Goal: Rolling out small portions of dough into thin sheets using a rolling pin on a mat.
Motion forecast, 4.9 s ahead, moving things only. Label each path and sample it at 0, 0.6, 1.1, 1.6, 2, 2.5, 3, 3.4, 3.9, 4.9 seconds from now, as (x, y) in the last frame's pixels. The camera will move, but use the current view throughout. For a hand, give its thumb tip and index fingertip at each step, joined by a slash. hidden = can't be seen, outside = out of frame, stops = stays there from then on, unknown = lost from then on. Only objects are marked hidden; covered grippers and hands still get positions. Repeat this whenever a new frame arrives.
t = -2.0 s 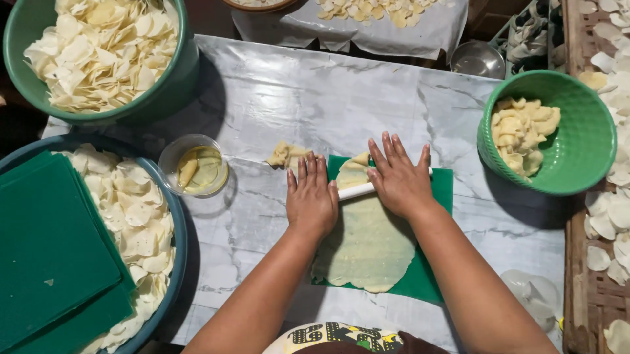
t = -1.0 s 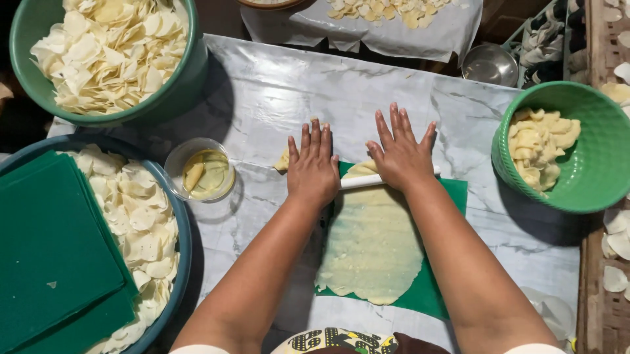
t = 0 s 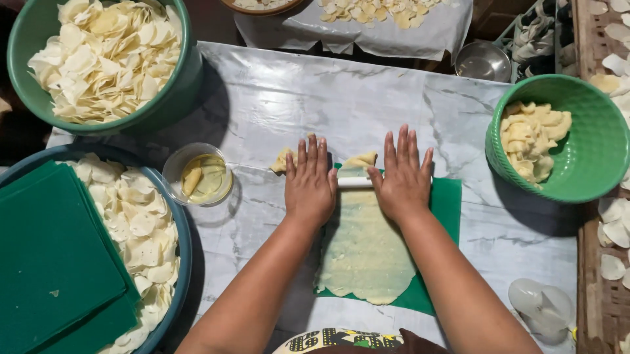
white rolling pin: (360, 182) (368, 200) (385, 205) (444, 199) (386, 203) (369, 206) (372, 212) (369, 220) (358, 240) (447, 221)
thin rolled dough sheet: (366, 239) (377, 252) (377, 252) (377, 252) (377, 252) (378, 247) (381, 244) (379, 246) (380, 241) (370, 239)
left hand: (335, 170)/(323, 141) (342, 184)/(336, 152) (344, 175)/(329, 141) (321, 224)/(310, 193) (349, 160)/(333, 127) (341, 180)/(330, 146) (343, 166)/(330, 135) (340, 166)/(322, 134) (322, 224)/(310, 193) (321, 298)/(307, 262)
right hand: (368, 167)/(388, 134) (457, 162)/(466, 136) (425, 235)/(426, 222) (448, 243)/(468, 243) (395, 215)/(399, 194) (392, 197)/(406, 168) (400, 189)/(414, 161) (403, 192)/(419, 165) (379, 252)/(395, 222) (446, 268)/(457, 257)

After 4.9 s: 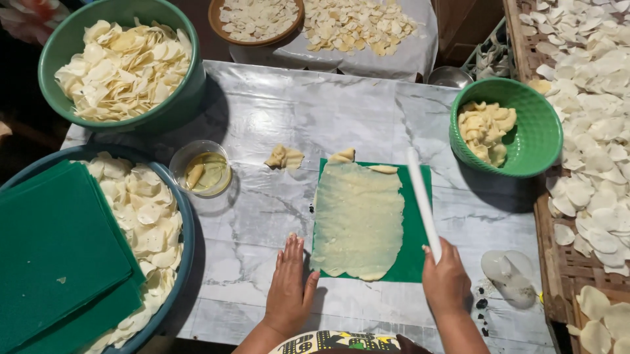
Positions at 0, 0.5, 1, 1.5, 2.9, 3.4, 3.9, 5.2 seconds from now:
white rolling pin: (424, 206) (435, 211) (443, 211) (368, 179) (344, 173) (352, 160) (357, 138) (366, 163)
left hand: (315, 273)/(302, 240) (343, 152)/(361, 125) (330, 168)/(346, 147) (284, 167)/(264, 142) (321, 177)/(310, 154) (328, 137)/(319, 116) (305, 120)/(296, 97) (348, 151)/(340, 130)
right hand: (428, 249)/(436, 238) (429, 251)/(444, 245) (432, 252)/(447, 245) (405, 188)/(395, 169) (360, 177)/(365, 172) (356, 163)/(362, 139) (382, 149)/(389, 144) (381, 163)/(385, 141)

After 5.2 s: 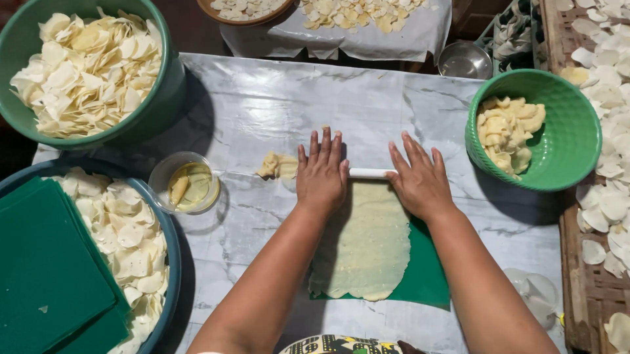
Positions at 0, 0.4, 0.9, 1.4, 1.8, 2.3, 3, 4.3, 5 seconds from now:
white rolling pin: (368, 173) (366, 175) (368, 195) (367, 186) (369, 201) (360, 197) (362, 195) (374, 185) (369, 191)
thin rolled dough sheet: (361, 240) (359, 241) (354, 250) stops
small dough scrap: hidden hidden hidden (327, 169) (327, 169) (354, 143) (362, 177) stops
left hand: (348, 161)/(338, 135) (347, 161)/(339, 136) (343, 182)/(333, 154) (302, 182)/(291, 154) (322, 194)/(322, 173) (319, 187)/(323, 179) (323, 192)/(334, 178) (340, 176)/(334, 149) (335, 180)/(324, 153)
right hand: (386, 173)/(390, 146) (384, 172)/(398, 147) (380, 198)/(398, 166) (403, 200)/(403, 189) (349, 177)/(342, 164) (356, 147)/(356, 139) (377, 192)/(375, 177) (370, 193)/(380, 163) (363, 195)/(381, 163)

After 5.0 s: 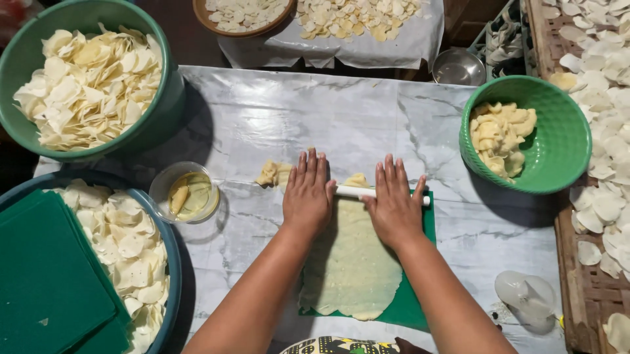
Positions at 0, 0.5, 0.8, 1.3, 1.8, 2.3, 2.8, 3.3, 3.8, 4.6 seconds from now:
white rolling pin: (368, 193) (363, 184) (370, 192) (369, 206) (359, 221) (357, 239) (353, 255) (357, 257) (356, 276) (349, 308)
left hand: (334, 182)/(323, 156) (331, 161)/(317, 135) (329, 179)/(317, 153) (327, 198)/(317, 172) (324, 193)/(314, 164) (321, 227)/(312, 197) (319, 226)/(308, 194) (318, 212)/(306, 181) (315, 214)/(294, 185) (316, 255)/(296, 223)
right hand: (362, 197)/(379, 165) (358, 173)/(379, 143) (363, 195)/(380, 162) (370, 215)/(380, 190) (379, 200)/(397, 172) (383, 232)/(397, 209) (383, 232)/(396, 204) (393, 216)/(408, 191) (394, 229)/(411, 201) (379, 267)/(391, 237)

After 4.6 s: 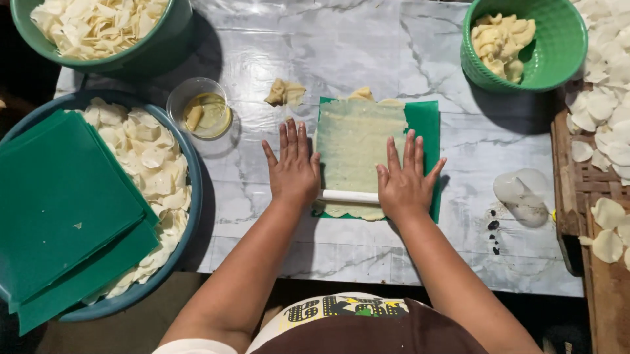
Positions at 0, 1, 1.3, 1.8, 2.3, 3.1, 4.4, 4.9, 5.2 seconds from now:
white rolling pin: (351, 197) (473, 186) (467, 192) (474, 188) stops
green plastic mat: (378, 159) (378, 159) (378, 159) (373, 169) (367, 147) (372, 142) stops
thin rolled dough sheet: (359, 158) (358, 177) (358, 177) (356, 172) (351, 148) (353, 142) stops
small lump of dough: hidden hidden hidden hidden hidden hidden (556, 60) (402, 157) (401, 159)
left hand: (320, 152)/(301, 126) (285, 218)/(280, 196) (295, 200)/(298, 184) (304, 192)/(302, 168) (301, 169)/(299, 143) stops
right hand: (379, 166)/(390, 140) (469, 241)/(495, 222) (463, 238)/(485, 220) (431, 208)/(437, 193) (417, 189)/(424, 174) (551, 90)/(550, 86) (567, 49)/(568, 51) (395, 160)/(410, 151) (415, 160)/(417, 147)

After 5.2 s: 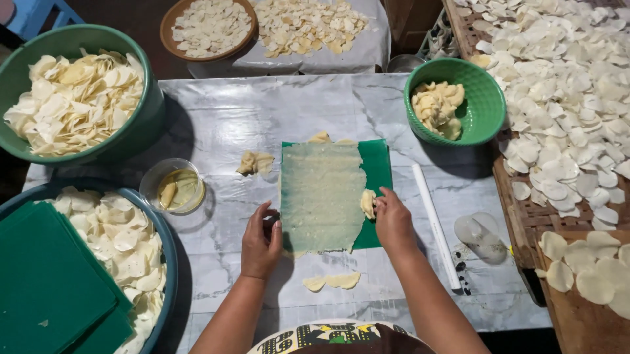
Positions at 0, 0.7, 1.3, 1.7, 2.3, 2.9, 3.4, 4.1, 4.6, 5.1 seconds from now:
white rolling pin: (435, 225) (384, 201) (370, 200) (368, 195) (366, 198) (368, 207) (366, 210) (365, 215) (367, 211) (368, 221)
left hand: (278, 223)/(269, 203) (263, 204)/(262, 190) (341, 183)/(334, 162) (343, 186)/(332, 161) (343, 173)/(326, 148) (342, 200)/(332, 172) (343, 199)/(329, 174) (341, 197)/(327, 171) (342, 204)/(331, 177) (343, 203)/(330, 173)
right hand: (382, 203)/(381, 191) (417, 228)/(408, 210) (396, 212)/(387, 191) (386, 202)/(396, 171) (385, 190)/(402, 200) (392, 210)/(403, 187) (385, 220)/(393, 195) (384, 213)/(394, 186) (396, 221)/(390, 202) (387, 213)/(396, 186)

